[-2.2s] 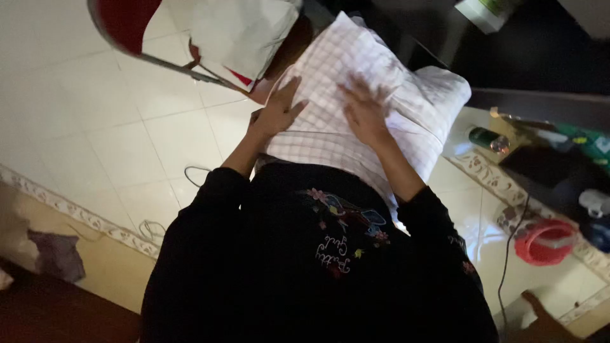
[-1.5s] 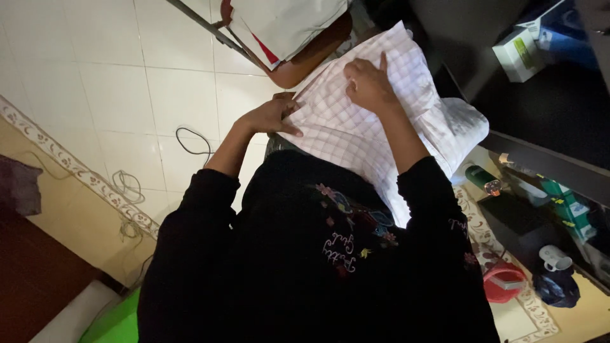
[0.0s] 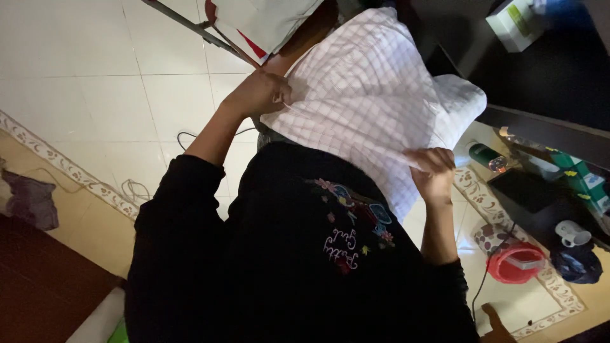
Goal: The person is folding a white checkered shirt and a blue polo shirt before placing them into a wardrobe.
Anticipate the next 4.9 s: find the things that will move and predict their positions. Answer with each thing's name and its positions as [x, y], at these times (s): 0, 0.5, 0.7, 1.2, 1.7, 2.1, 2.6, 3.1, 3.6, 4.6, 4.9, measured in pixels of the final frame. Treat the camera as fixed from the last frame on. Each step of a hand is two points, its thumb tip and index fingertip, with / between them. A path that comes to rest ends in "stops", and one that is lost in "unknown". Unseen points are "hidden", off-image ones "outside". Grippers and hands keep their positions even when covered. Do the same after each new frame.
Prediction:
white checkered shirt: [370, 107] [376, 114] [375, 112] [374, 114] [366, 123] [365, 116] [347, 148] [351, 142] [345, 145] [337, 147] [338, 149]
left hand: [281, 110]/[284, 102] [280, 118]/[285, 114] [278, 123]/[284, 122] [350, 132]/[366, 113] [344, 132]/[349, 103] [362, 111]/[370, 88] [349, 105]/[357, 79] [356, 140]/[357, 125] [353, 124]/[360, 97] [388, 184]/[394, 183] [379, 204]/[394, 196]
right hand: [409, 157]/[407, 152] [399, 186]/[396, 179] [387, 194]/[384, 184] [385, 150]/[393, 131] [407, 154]/[427, 140] [389, 130]/[405, 113] [412, 156]/[432, 147] [382, 149]/[390, 140] [410, 161]/[431, 153] [394, 196]/[397, 194] [401, 198]/[409, 196]

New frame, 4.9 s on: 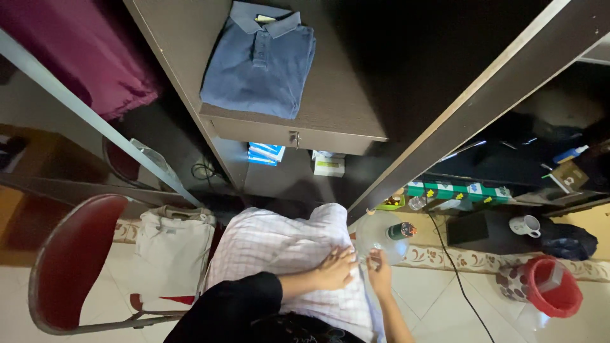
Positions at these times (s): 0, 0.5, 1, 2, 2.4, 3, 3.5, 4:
white checkered shirt: [291, 262] [286, 264] [285, 258] [278, 254] [278, 253] [284, 259] [298, 262] [299, 265]
left hand: [350, 277]/[355, 261] [318, 260]/[320, 238] [271, 245]/[263, 227] [249, 270]/[241, 250] [269, 244]/[257, 223] [262, 230]/[257, 214] [253, 206]/[244, 210] [252, 208]/[252, 203]
right hand: [367, 256]/[371, 250] [360, 256]/[370, 246] [318, 242]/[321, 225] [304, 256]/[303, 235] [295, 250]/[297, 228] [321, 231]/[329, 213] [327, 214]/[337, 205] [329, 215]/[335, 202]

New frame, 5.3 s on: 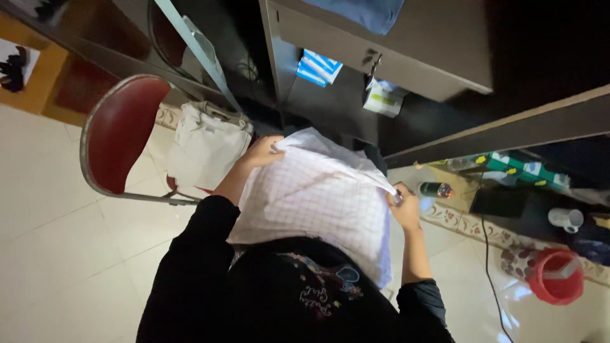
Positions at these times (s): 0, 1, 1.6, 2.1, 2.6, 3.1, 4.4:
white checkered shirt: [316, 198] [318, 187] [314, 186] [318, 185] [314, 174] stops
left hand: [286, 156]/[285, 140] [300, 146]/[288, 145] [294, 145]/[299, 146] [301, 174]/[307, 156] [294, 169]/[301, 164] [281, 147]/[267, 146] [269, 162]/[259, 159]
right hand: [388, 193]/[391, 192] [369, 167]/[372, 163] [363, 161]/[365, 159] [355, 182]/[358, 162] [354, 192]/[349, 190] [362, 182]/[364, 168] [376, 207]/[373, 196]

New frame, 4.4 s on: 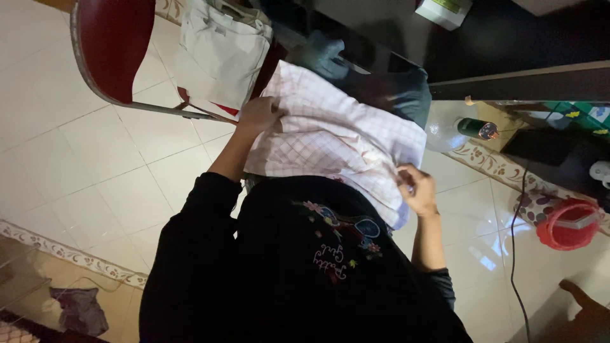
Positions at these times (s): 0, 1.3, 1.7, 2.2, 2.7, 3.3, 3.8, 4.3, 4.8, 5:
white checkered shirt: [338, 138] [340, 136] [351, 116] [345, 110] [342, 105] [343, 103] [344, 105] [346, 100] [339, 100] [339, 97]
left hand: [286, 112]/[274, 106] [303, 74]/[297, 61] [306, 52]/[306, 22] [314, 100]/[310, 74] [311, 77]/[312, 63] [303, 88]/[300, 73] [305, 79]/[309, 76] [325, 88]/[323, 68] [269, 132]/[268, 111] [267, 131]/[262, 119]
right hand: [398, 181]/[398, 169] [420, 147]/[419, 147] [444, 121]/[454, 118] [397, 134]/[411, 112] [360, 129]/[358, 124] [350, 149]/[354, 135] [357, 140]/[355, 135] [361, 125]/[369, 103] [327, 144]/[324, 130] [329, 141]/[321, 135]

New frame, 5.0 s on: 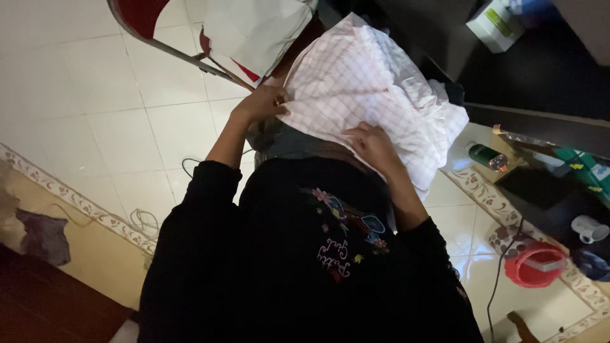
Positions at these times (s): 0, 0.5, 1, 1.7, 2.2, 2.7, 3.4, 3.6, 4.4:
left hand: [287, 116]/[284, 103] [285, 113]/[290, 100] [316, 95]/[310, 88] [284, 108]/[278, 94] [285, 110]/[282, 97] [282, 111]/[282, 100] [306, 97]/[297, 96] [301, 102]/[294, 97] [306, 126]/[309, 119]
right hand: [351, 140]/[344, 133] [376, 122]/[367, 113] [369, 97]/[372, 94] [384, 169]/[388, 157] [418, 180]/[414, 173] [404, 192]/[404, 188] [359, 102]/[360, 95] [357, 94]/[364, 94] [346, 146]/[349, 146]

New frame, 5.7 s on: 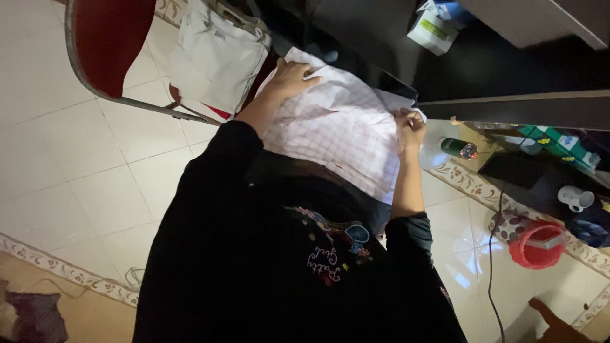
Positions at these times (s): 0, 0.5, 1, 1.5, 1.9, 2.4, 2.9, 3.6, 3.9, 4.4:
left hand: [321, 79]/[310, 72] [318, 94]/[302, 92] [295, 96]/[300, 95] [303, 133]/[320, 103] [308, 110]/[305, 105] [285, 113]/[284, 109] [315, 69]/[318, 60] [311, 65]/[314, 50] [310, 40]/[304, 28] [303, 44]/[299, 33]
right hand: [397, 113]/[404, 116] [403, 120]/[412, 117] [412, 137]/[414, 136] [398, 158]/[387, 140] [348, 158]/[354, 130] [334, 182]/[331, 176] [399, 150]/[402, 138] [402, 155]/[405, 153] [428, 102]/[426, 99] [419, 105]/[427, 105]

